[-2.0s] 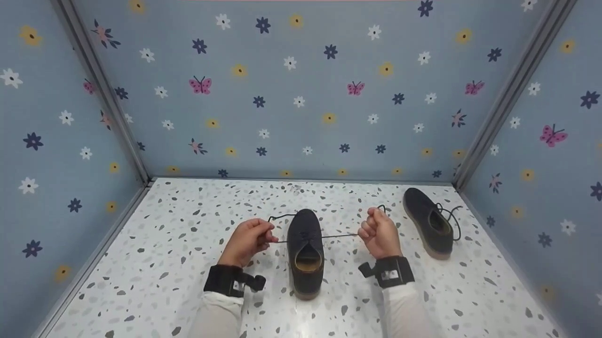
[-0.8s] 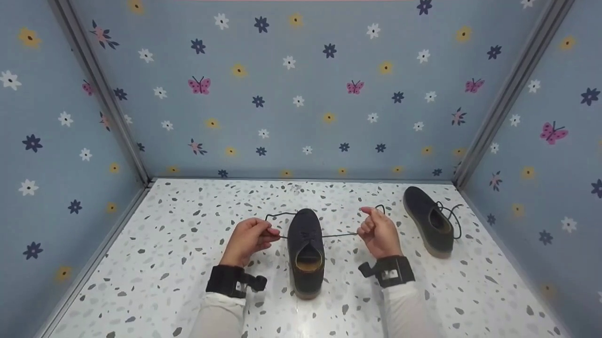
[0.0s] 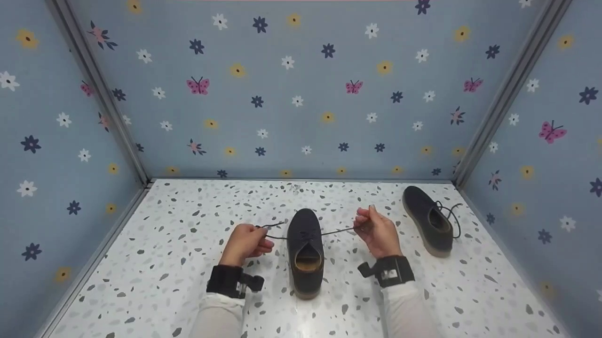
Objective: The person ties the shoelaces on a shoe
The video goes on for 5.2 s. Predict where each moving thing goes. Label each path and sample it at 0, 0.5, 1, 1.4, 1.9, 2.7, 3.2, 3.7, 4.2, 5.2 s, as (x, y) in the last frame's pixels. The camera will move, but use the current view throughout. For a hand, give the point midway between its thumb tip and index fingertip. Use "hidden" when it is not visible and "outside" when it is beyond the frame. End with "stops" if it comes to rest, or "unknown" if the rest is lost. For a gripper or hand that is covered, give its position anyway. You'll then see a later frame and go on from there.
black shoelace: (307, 238) (307, 238) (306, 238) (306, 237) (307, 237) (298, 228) (295, 233) (295, 234) (294, 235) (286, 230)
left hand: (260, 228) (266, 230) (270, 232) (273, 231) (277, 230) (278, 232) (278, 231) (277, 232) (275, 233) (265, 230)
right hand: (358, 205) (352, 207) (339, 213) (334, 208) (323, 201) (288, 193) (296, 195) (304, 203) (292, 231) (288, 237)

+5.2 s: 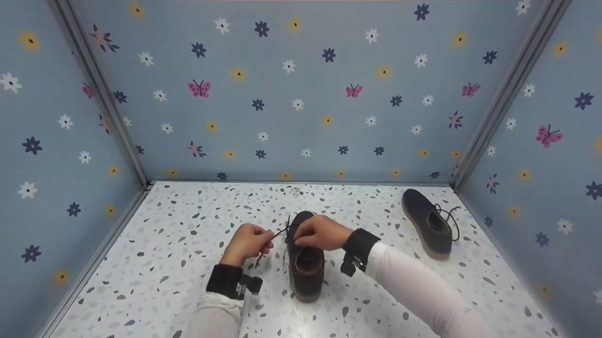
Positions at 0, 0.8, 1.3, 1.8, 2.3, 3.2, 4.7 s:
black shoelace: (287, 232) (287, 233) (289, 232) (289, 232) (289, 230) (291, 229) (308, 237)
left hand: (266, 232) (263, 227) (272, 225) (270, 228) (260, 223) (257, 228) (297, 251)
right hand: (289, 239) (290, 238) (291, 238) (292, 237) (294, 228) (300, 219) (308, 214)

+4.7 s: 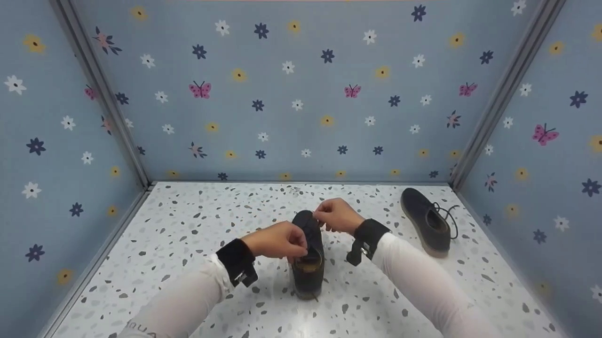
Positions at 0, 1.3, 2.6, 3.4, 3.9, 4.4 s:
left hand: (297, 249) (288, 219) (302, 217) (298, 217) stops
right hand: (308, 213) (308, 214) (307, 215) (312, 211) (311, 231) (304, 244)

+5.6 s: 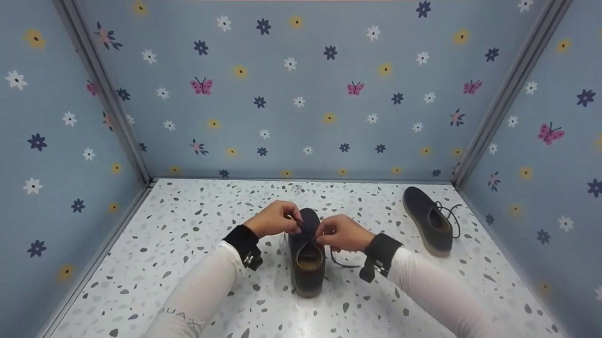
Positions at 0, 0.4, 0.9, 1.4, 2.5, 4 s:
left hand: (291, 221) (292, 223) (289, 228) (285, 229) (286, 232) (295, 234)

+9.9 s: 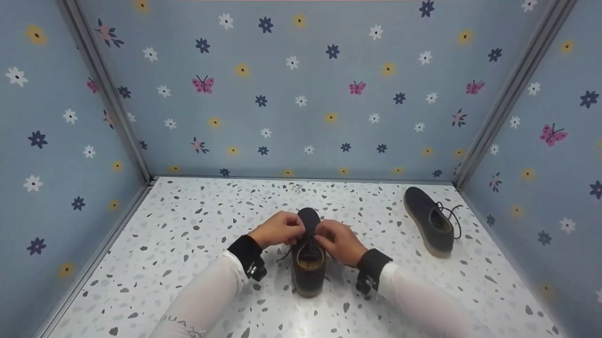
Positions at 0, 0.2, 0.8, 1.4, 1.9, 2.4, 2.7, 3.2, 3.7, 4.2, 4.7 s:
left hand: (297, 227) (296, 228) (295, 228) (294, 229) (291, 229) (291, 226) (289, 226) (288, 223) (287, 224) (283, 225) (280, 226)
right hand: (309, 232) (311, 231) (309, 251) (316, 233) (320, 222) (323, 220) (324, 220) (324, 220) (325, 219) (328, 220) (331, 222)

